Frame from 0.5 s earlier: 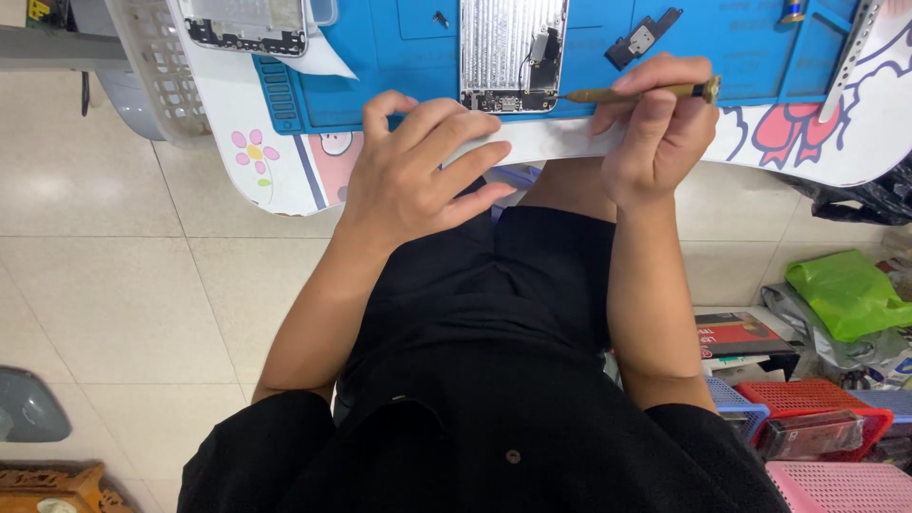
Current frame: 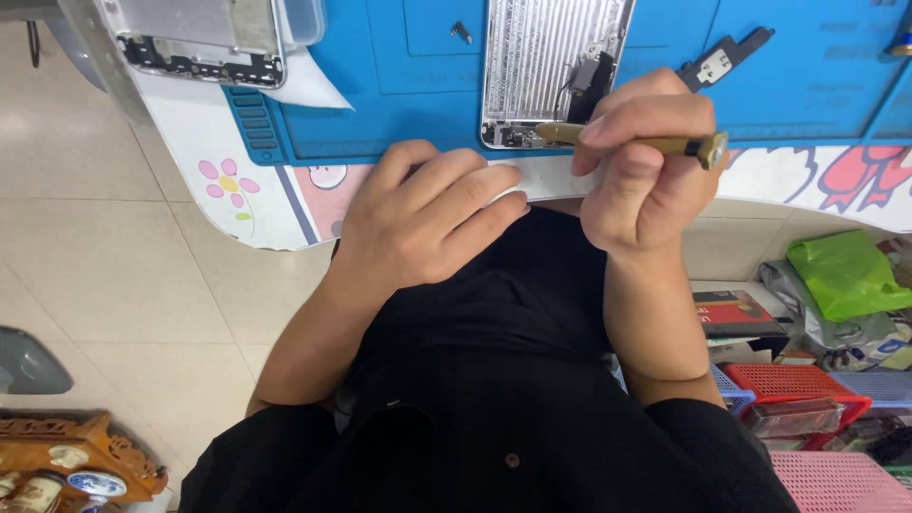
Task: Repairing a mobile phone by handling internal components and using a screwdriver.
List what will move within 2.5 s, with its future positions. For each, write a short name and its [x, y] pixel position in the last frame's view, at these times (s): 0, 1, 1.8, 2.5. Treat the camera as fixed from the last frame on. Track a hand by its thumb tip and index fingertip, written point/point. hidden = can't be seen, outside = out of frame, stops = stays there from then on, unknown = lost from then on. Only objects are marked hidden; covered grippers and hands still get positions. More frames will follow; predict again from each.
gold precision screwdriver: [627, 140] [755, 146] [707, 171] [851, 67]
left hand: [498, 203]/[515, 196] [503, 207]/[526, 180] [508, 214]/[520, 189] [512, 210]/[510, 187]
right hand: [644, 161]/[615, 127] [832, 170]/[755, 144] [745, 203]/[710, 158] [795, 105]/[798, 84]

